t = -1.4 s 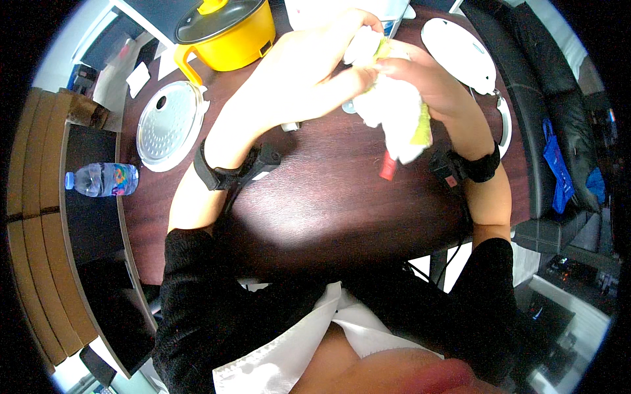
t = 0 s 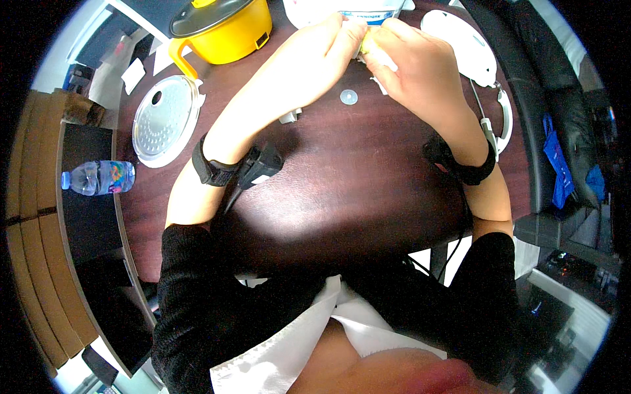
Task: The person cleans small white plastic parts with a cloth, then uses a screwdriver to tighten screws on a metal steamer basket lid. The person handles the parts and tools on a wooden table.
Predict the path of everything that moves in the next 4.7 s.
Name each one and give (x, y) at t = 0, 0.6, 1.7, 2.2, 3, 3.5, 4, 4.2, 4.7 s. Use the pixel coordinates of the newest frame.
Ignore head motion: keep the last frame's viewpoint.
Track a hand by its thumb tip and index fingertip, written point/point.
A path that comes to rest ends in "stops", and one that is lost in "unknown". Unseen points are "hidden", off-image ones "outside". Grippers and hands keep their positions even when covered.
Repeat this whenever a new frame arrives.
white and green cleaning cloth: (380, 61) (401, 87) (392, 58) (391, 57) (392, 46) (424, 42) (391, 47) (404, 51) (390, 55)
round white plastic valve cap: (359, 43) (360, 31) (356, 34) (356, 37) (342, 28) (331, 25) (354, 33) (367, 34) (364, 32)
left hand: (361, 26)/(350, 37) (373, 36)/(356, 22) (368, 35)/(362, 28) (355, 24)/(349, 63) (331, 6)/(344, 53) outside/(345, 53) (347, 13)/(352, 50) (356, 11)/(361, 42) (352, 11)/(362, 41)
right hand: (366, 53)/(368, 38) (379, 51)/(369, 44) (372, 43)/(377, 32) (370, 44)/(375, 29) (380, 41)/(381, 20) (419, 43)/(421, 13) (389, 53)/(374, 17) (385, 49)/(392, 20) (376, 54)/(375, 24)

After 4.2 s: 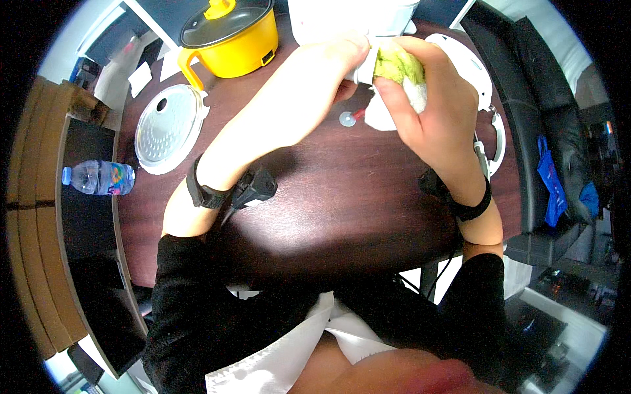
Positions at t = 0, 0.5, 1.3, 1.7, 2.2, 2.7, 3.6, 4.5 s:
white and green cleaning cloth: (399, 81) (386, 84) (400, 117) (389, 126) (405, 125) (389, 132) stops
round white plastic valve cap: (366, 62) (363, 60) (348, 49) (358, 55) (351, 55) (355, 55) (357, 54) (373, 56)
left hand: (357, 40)/(360, 69) (354, 40)/(361, 68) (333, 32)/(336, 56) (372, 75)/(351, 56) (348, 42)/(349, 61) (363, 64)/(349, 51) (360, 70)/(352, 42) (351, 51)/(359, 62)
right hand: (382, 78)/(390, 51) (373, 82)/(374, 54) (395, 71)/(389, 50) (378, 72)/(358, 58) (393, 72)/(370, 66) (381, 65)/(359, 64) (401, 70)/(377, 53) (403, 83)/(378, 61)

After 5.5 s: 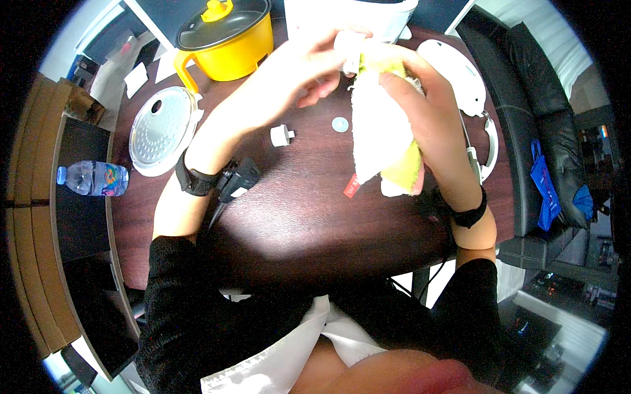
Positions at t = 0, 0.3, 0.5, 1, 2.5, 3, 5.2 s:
white and green cleaning cloth: (385, 123) (383, 130) (385, 135) (384, 134) (414, 103) (419, 109) (412, 103)
round white plastic valve cap: (348, 51) (359, 60) (358, 59) (356, 60) (333, 42) (318, 60) (246, 78)
small white plastic valve cylinder: (281, 135) (281, 135) (281, 135) (281, 135) (281, 135) (281, 135) (272, 146)
left hand: (343, 53)/(366, 44) (357, 80)/(364, 43) (356, 80)/(359, 42) (355, 79)/(357, 39) (333, 46)/(348, 31) (320, 59)/(324, 53) (258, 64)/(245, 86)
right hand: (380, 75)/(373, 55) (384, 71)/(362, 63) (392, 70)/(361, 69) (392, 64)/(365, 69) (411, 58)/(387, 43) (406, 91)/(404, 80) (289, 158)/(300, 144)

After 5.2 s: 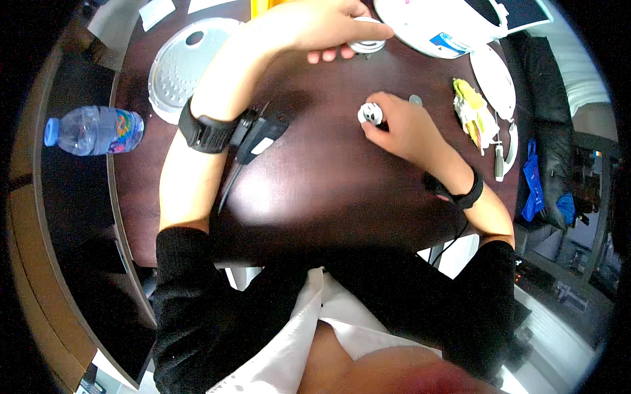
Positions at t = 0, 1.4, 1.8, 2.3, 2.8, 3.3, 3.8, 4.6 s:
round white plastic valve cap: (367, 36) (420, 71) (516, 45) outside outside (474, 3) (486, 11) (476, 14)
small white plastic valve cylinder: (371, 114) (458, 97) (543, 70) (518, 23) (515, 22) (521, 23) (539, 37) (523, 28)
left hand: (392, 31)/(359, 44) (447, 83)/(429, 72) (533, 51)/(511, 37) outside/(463, 18) outside/(468, 22) outside/(465, 25) (505, 10)/(476, 17) (485, 33)/(470, 4)
right hand: (364, 125)/(374, 112) (412, 98)/(431, 77) (490, 51)/(504, 36) (480, 26)/outside (482, 29)/(494, 2) (493, 30)/(500, 1) (538, 30)/(499, 30) (515, 12)/(485, 15)

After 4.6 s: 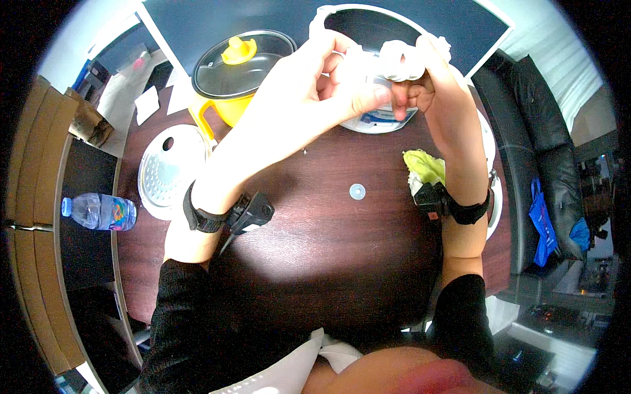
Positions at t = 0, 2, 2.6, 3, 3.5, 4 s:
small white plastic valve cylinder: (401, 61) (388, 74) (395, 73) (396, 73) (390, 75) (396, 73)
left hand: (374, 96)/(359, 65) (373, 109)/(361, 57) (371, 114)/(363, 46) (373, 113)/(368, 39) (382, 107)/(367, 51) (383, 106)/(376, 47)
right hand: (417, 41)/(388, 68) (389, 93)/(392, 51) (392, 97)/(402, 50) (395, 96)/(408, 50) (393, 96)/(401, 54) (391, 101)/(407, 51)

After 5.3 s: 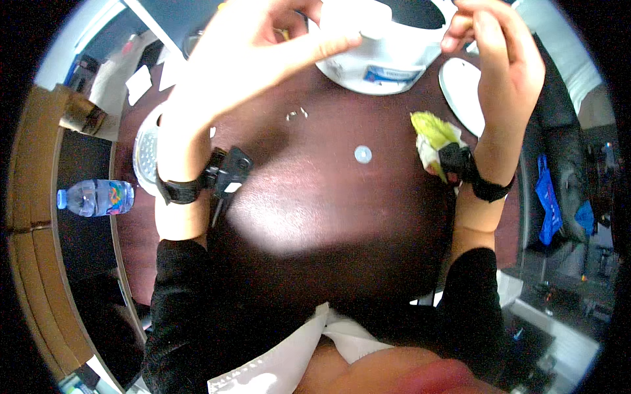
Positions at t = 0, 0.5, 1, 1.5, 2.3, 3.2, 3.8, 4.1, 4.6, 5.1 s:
round white plastic valve cap: (342, 17) (318, 74) (322, 74) (327, 58) (371, 67) (367, 69) (366, 53) (382, 80) (405, 169) (404, 215)
small white plastic valve cylinder: (375, 19) (340, 81) (348, 79) (356, 57) (392, 69) (387, 72) (397, 56) (400, 81) (416, 172) (416, 214)
small translucent round gasket: (363, 155) (363, 155) (361, 154) (372, 128) (403, 61) (393, 78) hidden hidden hidden hidden
white rice cooker: (383, 44) (383, 44) (383, 44) (383, 44) (383, 44) (383, 44) (383, 44) (383, 44) (410, 47) (388, 50)
left hand: (350, 46)/outside (324, 95)/(315, 66) (333, 100)/(324, 60) (343, 96)/(350, 37) (393, 50)/(398, 69) (388, 72)/(405, 92) (384, 69)/(383, 54) (390, 104)/(399, 61) (397, 53)/outside (359, 113)/(364, 104)
right hand: (472, 15)/(458, 6) (436, 97)/(431, 92) (362, 157)/(367, 145) (383, 118)/(379, 116) (399, 62)/(403, 41) (389, 81)/(380, 45) (426, 64)/(410, 45) (406, 83)/(391, 99) (412, 186)/(425, 183) (415, 221)/(425, 212)

